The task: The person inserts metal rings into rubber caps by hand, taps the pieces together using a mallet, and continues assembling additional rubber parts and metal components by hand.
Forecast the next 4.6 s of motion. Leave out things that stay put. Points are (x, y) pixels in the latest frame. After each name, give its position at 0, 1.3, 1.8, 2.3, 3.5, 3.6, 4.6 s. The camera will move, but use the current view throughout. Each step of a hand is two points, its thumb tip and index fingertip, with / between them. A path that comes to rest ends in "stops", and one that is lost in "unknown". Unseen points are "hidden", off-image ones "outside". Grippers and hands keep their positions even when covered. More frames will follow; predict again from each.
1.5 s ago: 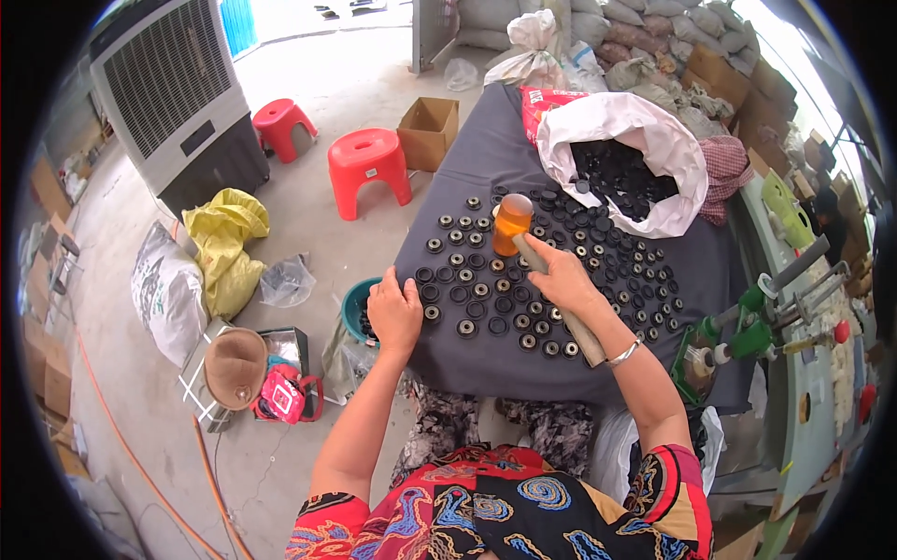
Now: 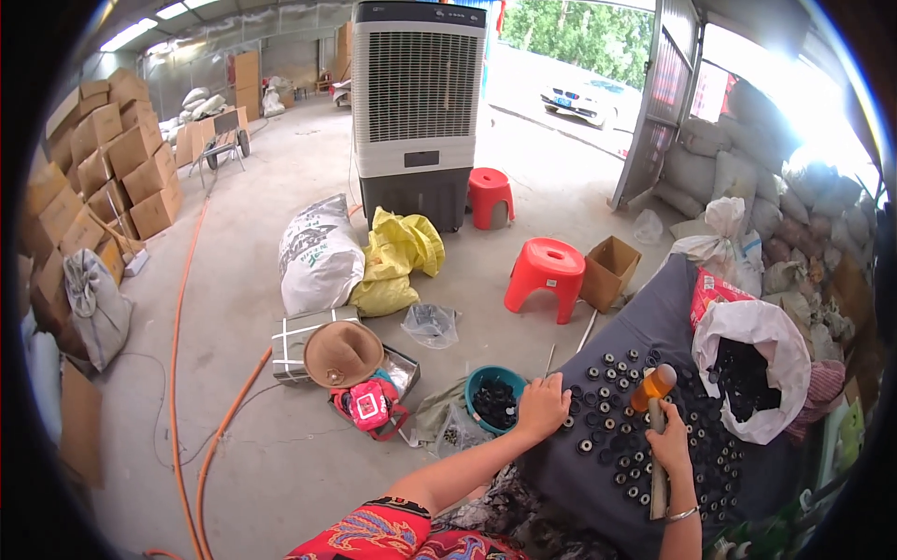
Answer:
orange-headed mallet with wooden handle: (657, 420) (658, 398) (669, 379) (656, 386) (642, 372) (652, 377) (673, 400)
left hand: (566, 390)/(556, 378) (555, 386)/(546, 369) (556, 386)/(548, 369) (556, 386)/(548, 368) (543, 379)/(535, 362) (547, 379)/(540, 362) (551, 386)/(544, 369)
right hand: (649, 430)/(661, 400) (650, 399)/(663, 371) (662, 380)/(675, 352) (651, 383)/(662, 356) (641, 367)/(655, 340) (644, 372)/(660, 344) (667, 394)/(680, 370)

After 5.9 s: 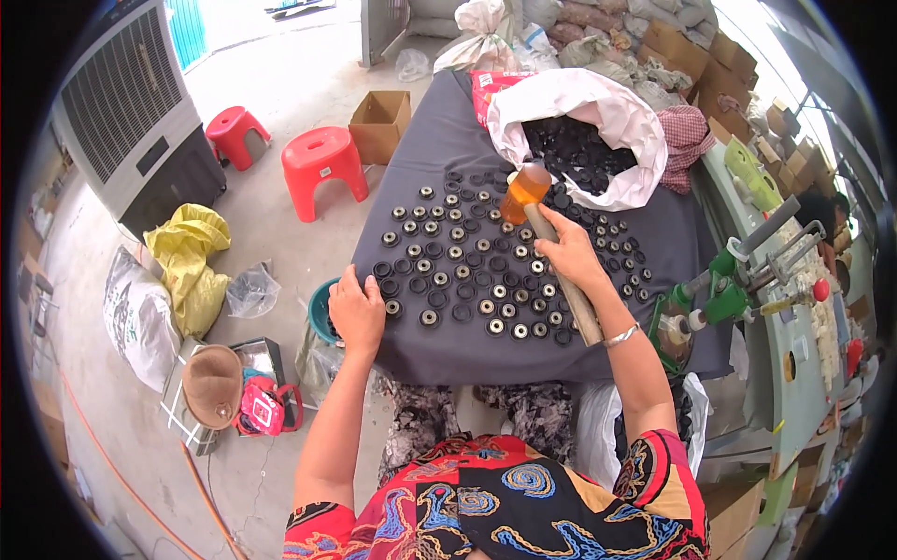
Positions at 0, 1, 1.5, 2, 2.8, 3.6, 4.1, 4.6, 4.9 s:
orange-headed mallet with wooden handle: (549, 239) (576, 249) (584, 266) (576, 266) (640, 257) (638, 261) (655, 261) (657, 276) (652, 266)
right hand: (539, 248)/(541, 213) (567, 254)/(572, 220) (575, 271)/(580, 234) (567, 276)/(572, 235) (631, 256)/(643, 224) (626, 259)/(638, 231) (646, 257)/(657, 233) (649, 271)/(662, 245) (644, 261)/(658, 236)

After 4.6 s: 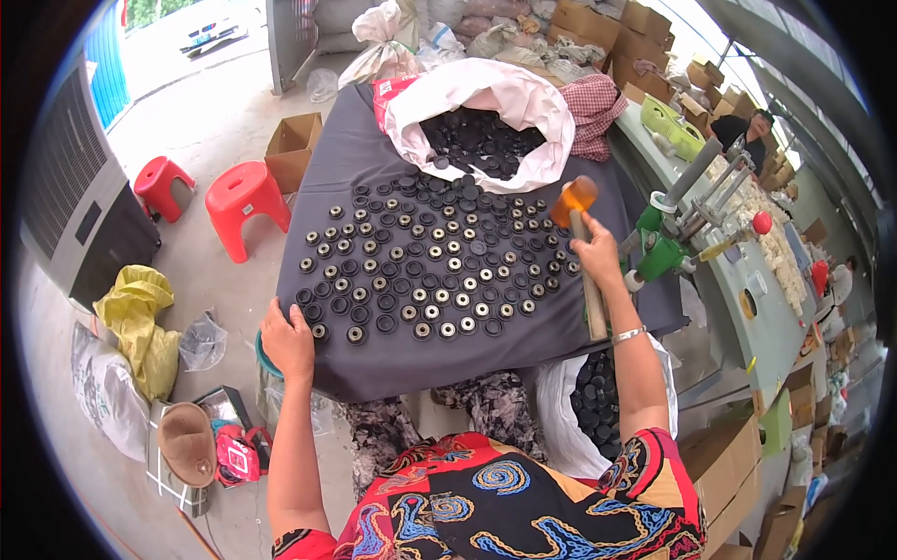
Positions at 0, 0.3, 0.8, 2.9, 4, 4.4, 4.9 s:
orange-headed mallet with wooden handle: (583, 244) (576, 235) (568, 226) hidden (610, 295) (663, 344) (647, 272)
left hand: (292, 308)/(275, 299) (293, 308)/(275, 300) (295, 309)/(277, 299) (318, 299)/(307, 300) (290, 310)/(276, 302) (286, 310)/(272, 301) (293, 308)/(277, 300)
right hand: (573, 241)/(582, 212) (566, 232)/(577, 205) (563, 220)/(573, 194) (642, 340)/(655, 334) (602, 309)/(613, 269) (651, 349)/(668, 327) (647, 290)/(654, 265)

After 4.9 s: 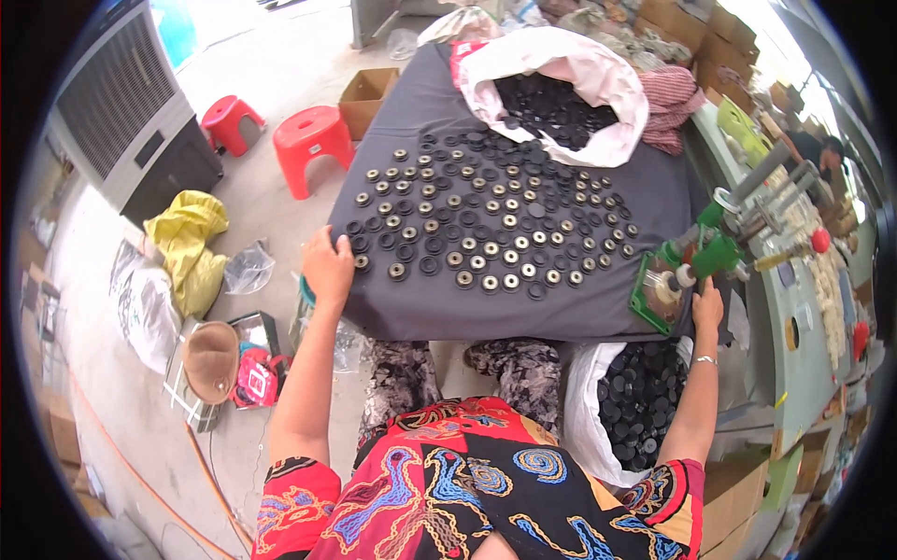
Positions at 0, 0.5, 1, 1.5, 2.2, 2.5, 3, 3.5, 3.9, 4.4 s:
orange-headed mallet with wooden handle: (699, 274) (703, 292) stops
left hand: (341, 238)/(327, 228) (336, 236)/(324, 226) (337, 240)/(325, 228) (347, 236)/(331, 227) (341, 319)/(339, 317) (345, 311)/(347, 315) (351, 293)/(348, 291) (357, 304)/(351, 288) (365, 311)/(365, 306) (350, 289)/(348, 286)
right hand: (696, 294)/(708, 269) (691, 327)/(693, 323) (594, 266)/(596, 260) (527, 266)/(526, 247) (541, 270)/(545, 249) (532, 271)/(540, 252) (534, 270)/(545, 254) (545, 279)/(563, 265) (539, 275)/(558, 261) (535, 273)/(554, 259)

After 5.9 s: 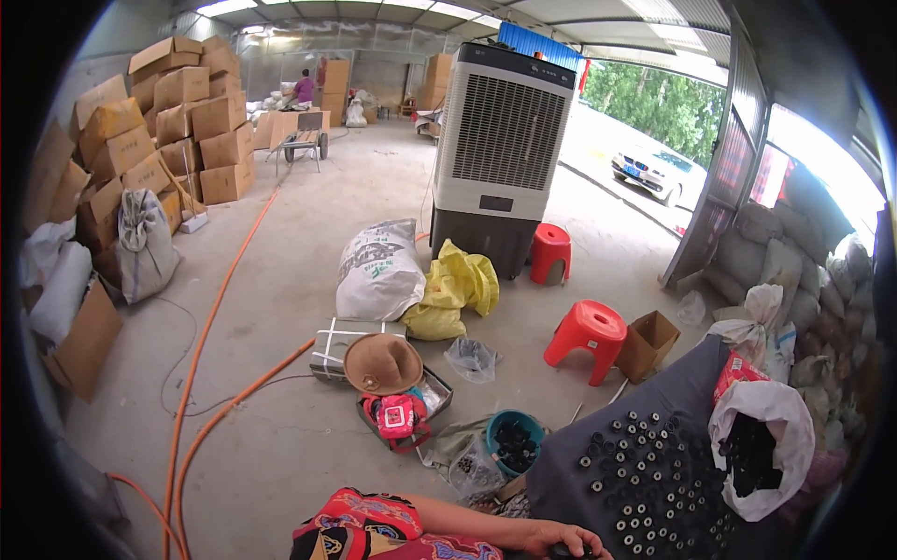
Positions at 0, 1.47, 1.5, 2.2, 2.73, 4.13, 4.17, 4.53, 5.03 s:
handful of black rubber caps: (563, 552) outside outside outside outside outside outside outside outside
left hand: (578, 553)/(596, 555) outside outside outside (572, 556)/outside outside outside outside outside
right hand: (597, 549)/(598, 538) outside outside outside outside outside outside outside outside

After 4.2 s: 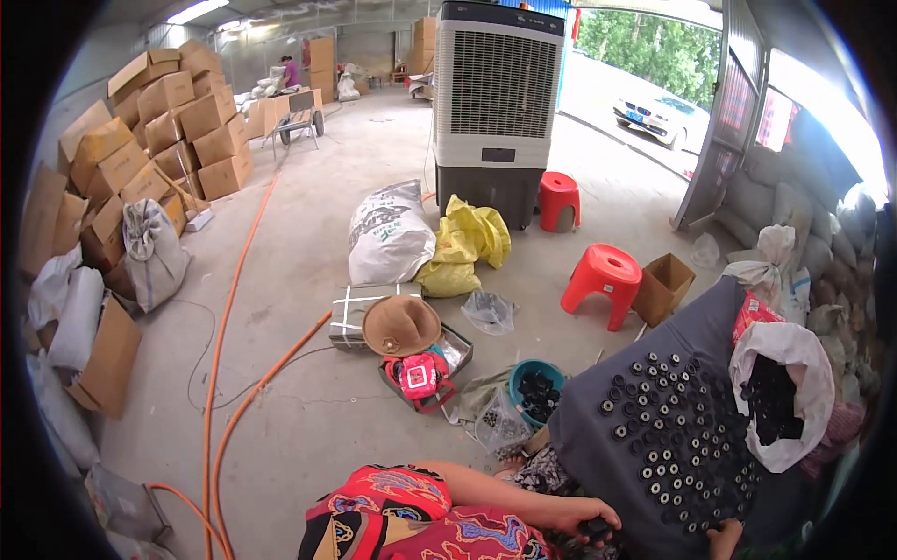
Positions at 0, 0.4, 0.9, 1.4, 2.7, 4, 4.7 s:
left hand: (617, 520)/(618, 526) (613, 520)/(614, 526) (578, 548)/(609, 538) (600, 517)/(604, 523) (609, 495)/(614, 511) (603, 509)/(605, 518) (612, 499)/(611, 516)
right hand: (711, 528)/(721, 520) (710, 528)/(720, 522) (703, 538)/(716, 533) (702, 538)/(715, 527) (585, 522)/(604, 511) (695, 528)/(704, 521) (599, 528)/(613, 513)

